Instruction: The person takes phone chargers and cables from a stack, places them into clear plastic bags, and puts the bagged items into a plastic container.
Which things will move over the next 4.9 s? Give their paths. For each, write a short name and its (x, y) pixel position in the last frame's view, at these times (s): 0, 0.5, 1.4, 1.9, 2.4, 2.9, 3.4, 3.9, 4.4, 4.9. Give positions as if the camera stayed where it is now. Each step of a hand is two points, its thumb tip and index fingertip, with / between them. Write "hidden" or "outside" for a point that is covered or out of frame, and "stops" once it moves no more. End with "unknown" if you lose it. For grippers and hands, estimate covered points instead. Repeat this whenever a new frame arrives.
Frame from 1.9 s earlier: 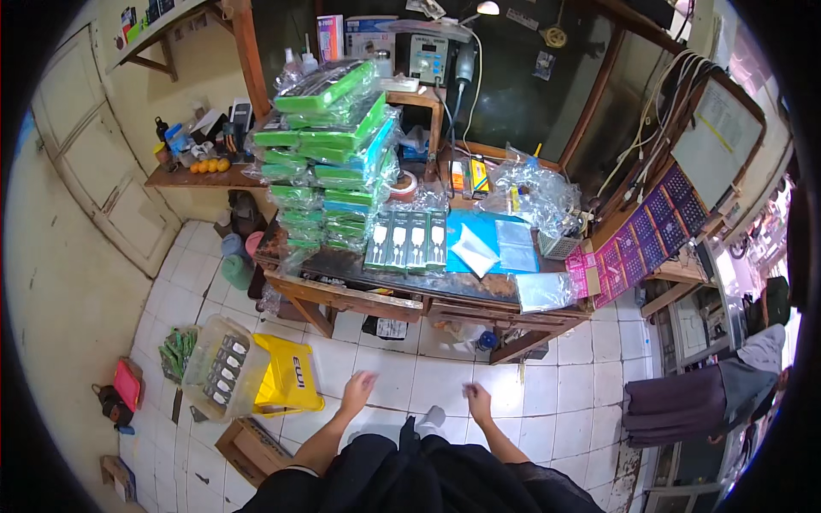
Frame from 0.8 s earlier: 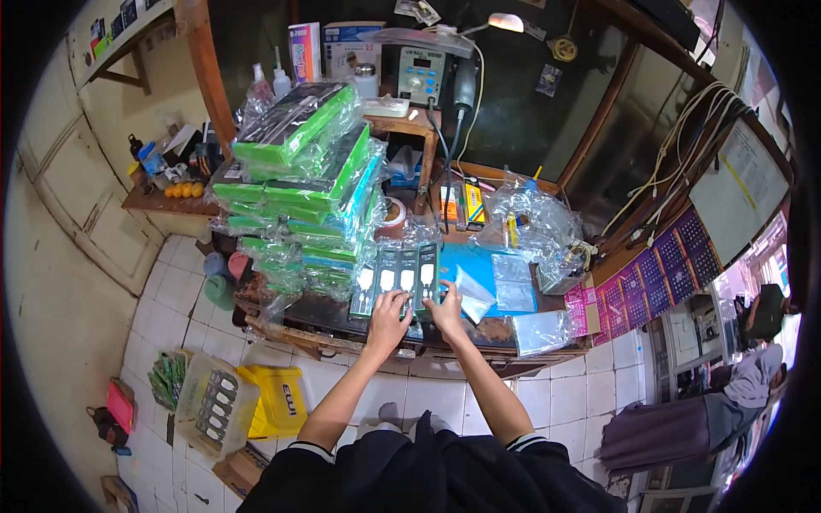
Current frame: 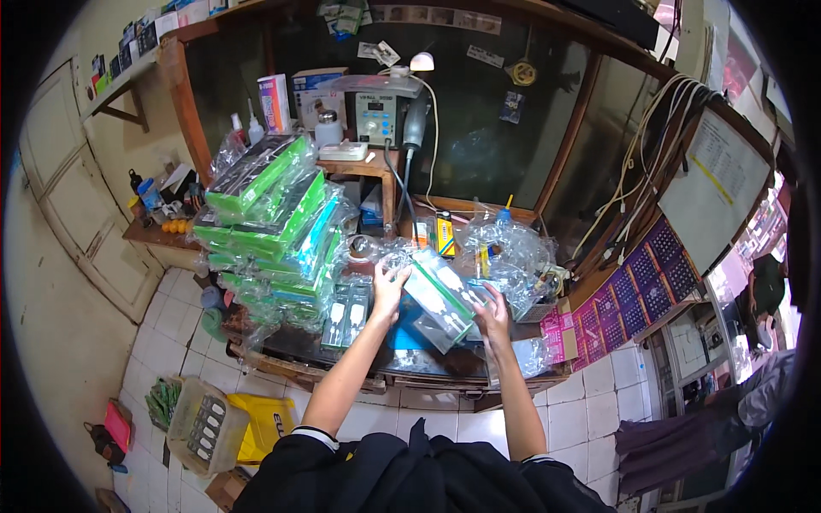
green and black cable box: (448, 287) (468, 267) (460, 284) (455, 308) stops
green and black cable box: (434, 305) (469, 293) (439, 279) (424, 302) (424, 302) (424, 302) (424, 302) (424, 302) (436, 297) (431, 296)
large clear plastic wrapper: (427, 285) (413, 281) (459, 240) (457, 206) (432, 202) (480, 194) (500, 224) (495, 236) stops
left hand: (410, 270)/(388, 257) (387, 283)/(371, 276) (451, 237)/(450, 235) (446, 244)/(442, 240) (449, 231)/(446, 219) (474, 230)/(454, 224) (499, 247)/(490, 227) (470, 254)/(466, 234) (442, 337)/(447, 322) (426, 325)/(430, 313)
right hand: (475, 306)/(485, 285) (502, 276)/(511, 266) (475, 242)/(476, 236) (471, 221)/(477, 210) (479, 239)/(478, 236) (524, 248)/(518, 241) (521, 242)/(527, 225) (527, 235)/(524, 223) (457, 339)/(462, 329) (459, 334)/(461, 328)

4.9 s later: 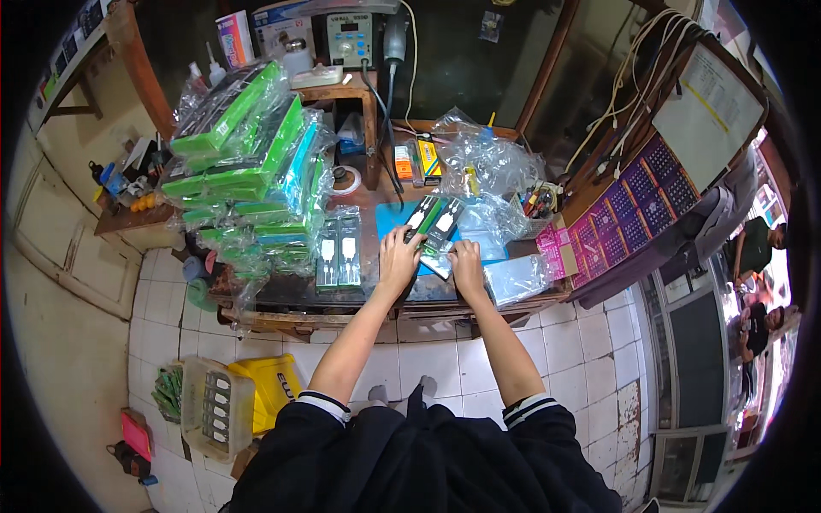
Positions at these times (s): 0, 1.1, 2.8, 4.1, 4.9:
bundle of clear plastic bags: (436, 262) (458, 260) (491, 238) (484, 261) (484, 261)
clear plastic bag: hidden hidden (492, 228) (415, 215) (410, 232)
left hand: (419, 250)/(422, 237) (437, 260)/(436, 251) (466, 257)/(474, 241) (387, 209)/(386, 215) (396, 204)/(383, 220)
right hand: (454, 256)/(455, 249) (466, 250)/(465, 247) (532, 211)/(534, 210) (444, 194)/(457, 182) (431, 199)/(428, 194)

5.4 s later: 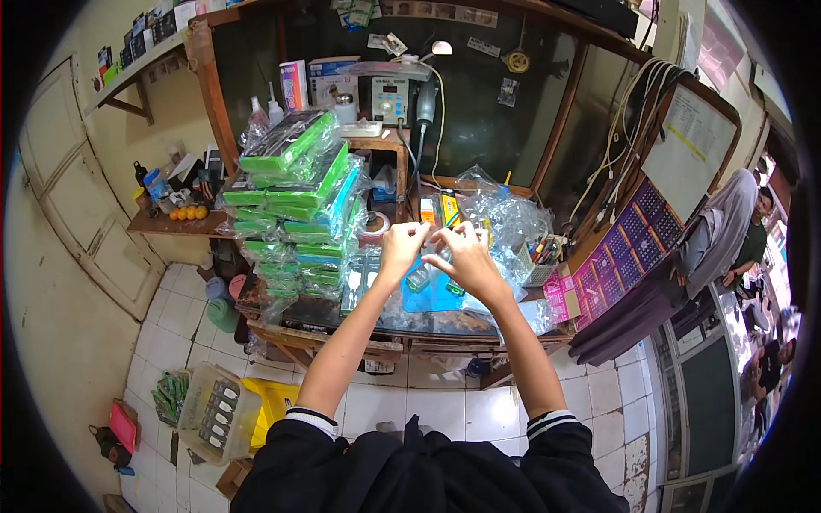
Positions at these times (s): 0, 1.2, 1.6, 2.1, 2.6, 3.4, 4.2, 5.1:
green and black cable box: (457, 283) (457, 283) (457, 283) (457, 283) (461, 267) (457, 224) (457, 251) (455, 228)
clear plastic bag: (430, 263) (433, 273) (441, 290) (446, 300) (438, 303) (438, 286) (432, 286) (432, 269)
left hand: (429, 223)/(425, 238) (429, 241)/(427, 229) (431, 258)/(424, 249) (432, 260)/(430, 256) (418, 261)/(419, 254) (425, 249)/(428, 243) (430, 248)/(419, 227) (438, 247)/(421, 222)
right hand: (429, 257)/(437, 240) (441, 254)/(437, 254) (451, 248)/(451, 248) (457, 251)/(462, 249) (450, 270)/(479, 253) (481, 242)/(469, 212) (482, 265)/(467, 238) (469, 220)/(477, 188)

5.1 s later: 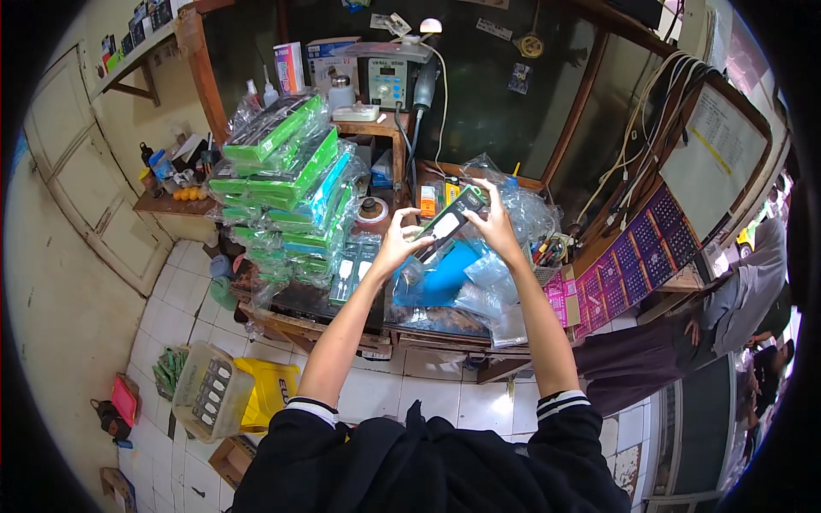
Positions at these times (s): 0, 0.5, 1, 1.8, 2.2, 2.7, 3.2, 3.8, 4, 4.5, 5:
green and black cable box: (449, 222) (426, 246) (426, 240) (417, 259) (431, 265) (438, 271) (436, 272) (434, 274) (438, 273) (423, 274) (218, 358)
clear plastic bag: (425, 263) (422, 263) (426, 246) (420, 243) (431, 250) (442, 254) (437, 262) (434, 270) (438, 272) (423, 274) (221, 356)
left hand: (432, 240)/(417, 213) (431, 227)/(418, 198) (430, 215)/(418, 185) (431, 193)/(418, 174) (421, 233)/(421, 229) (436, 227)/(429, 230) (430, 238)/(421, 243) (427, 248)/(428, 241) (432, 246)/(429, 230) (419, 274)/(406, 255) (216, 356)/(208, 344)
right hand: (466, 214)/(477, 180) (449, 232)/(457, 216) (458, 216)/(461, 210) (441, 224)/(440, 222) (446, 216)/(442, 217) (465, 221)/(460, 225) (454, 238)/(457, 241) (433, 275)/(441, 250) (435, 280)/(442, 256) (427, 276)/(438, 253) (228, 349)/(222, 324)

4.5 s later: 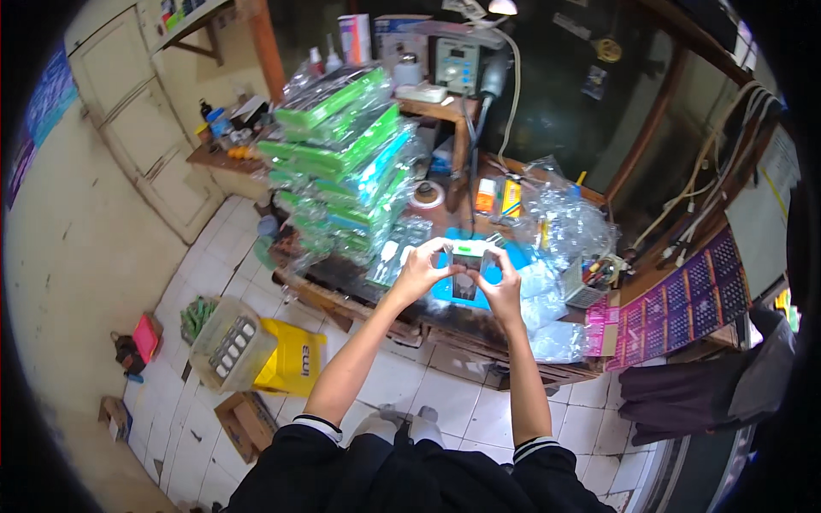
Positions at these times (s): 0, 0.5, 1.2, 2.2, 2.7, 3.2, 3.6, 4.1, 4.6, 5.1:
green and black cable box: (466, 271) (244, 316) (225, 361) (221, 371) (217, 368) (217, 368) hidden hidden hidden hidden
bundle of clear plastic bags: (541, 309) (541, 309) (541, 309) (541, 309) (541, 309) (541, 309) (515, 308) (515, 308) (522, 302) (524, 306)
clear plastic bag: (466, 271) (244, 316) (224, 359) (220, 370) (217, 368) (217, 368) hidden hidden hidden hidden
clear plastic bag: hidden hidden hidden hidden hidden hidden hidden (516, 302) (527, 295) (532, 280)
left hand: (461, 270)/(453, 247) (239, 315)/(234, 301) (222, 363)/(213, 365) (232, 375)/(223, 365) (294, 399)/(297, 395) (386, 386)/(392, 384) (494, 307)/(500, 300) (514, 296)/(511, 289) (523, 288)/(520, 281) (533, 244)/(532, 241)
right hand: (470, 273)/(486, 252) (252, 310)/(252, 284) (228, 356)/(233, 345) (243, 361)/(239, 354) (365, 389)/(364, 387) (473, 431)/(470, 425) (531, 319)/(529, 312) (523, 305)/(525, 302) (541, 287)/(541, 286) (525, 302)/(542, 284)

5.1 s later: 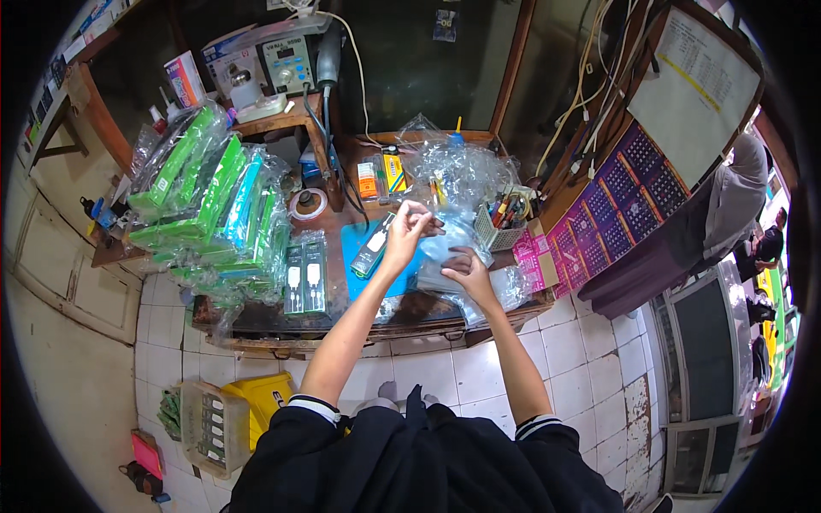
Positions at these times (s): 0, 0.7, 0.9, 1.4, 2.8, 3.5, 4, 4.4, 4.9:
green and black cable box: (373, 246) (373, 246) (373, 246) (373, 246) (373, 246) (373, 246) (373, 246) (376, 251) (403, 174)
clear plastic bag: (443, 246) (426, 257) (429, 261) (418, 263) (329, 268) (337, 248) (349, 253) (333, 278) (344, 275)
left hand: (428, 213)/(426, 210) (325, 176)/(323, 176) (355, 226)/(325, 209) (405, 268)/(402, 256) (328, 232)/(307, 232) (333, 234)/(325, 219) (333, 235)/(331, 225) (334, 246)/(334, 237) (341, 233)/(340, 226)
right hand: (445, 270)/(456, 245) (432, 243)/(430, 240) (427, 242)/(424, 242) (420, 243)/(423, 239) (336, 233)/(334, 225) (352, 230)/(349, 218) (382, 216)/(372, 205) (389, 247)/(372, 240) (387, 176)/(412, 150)

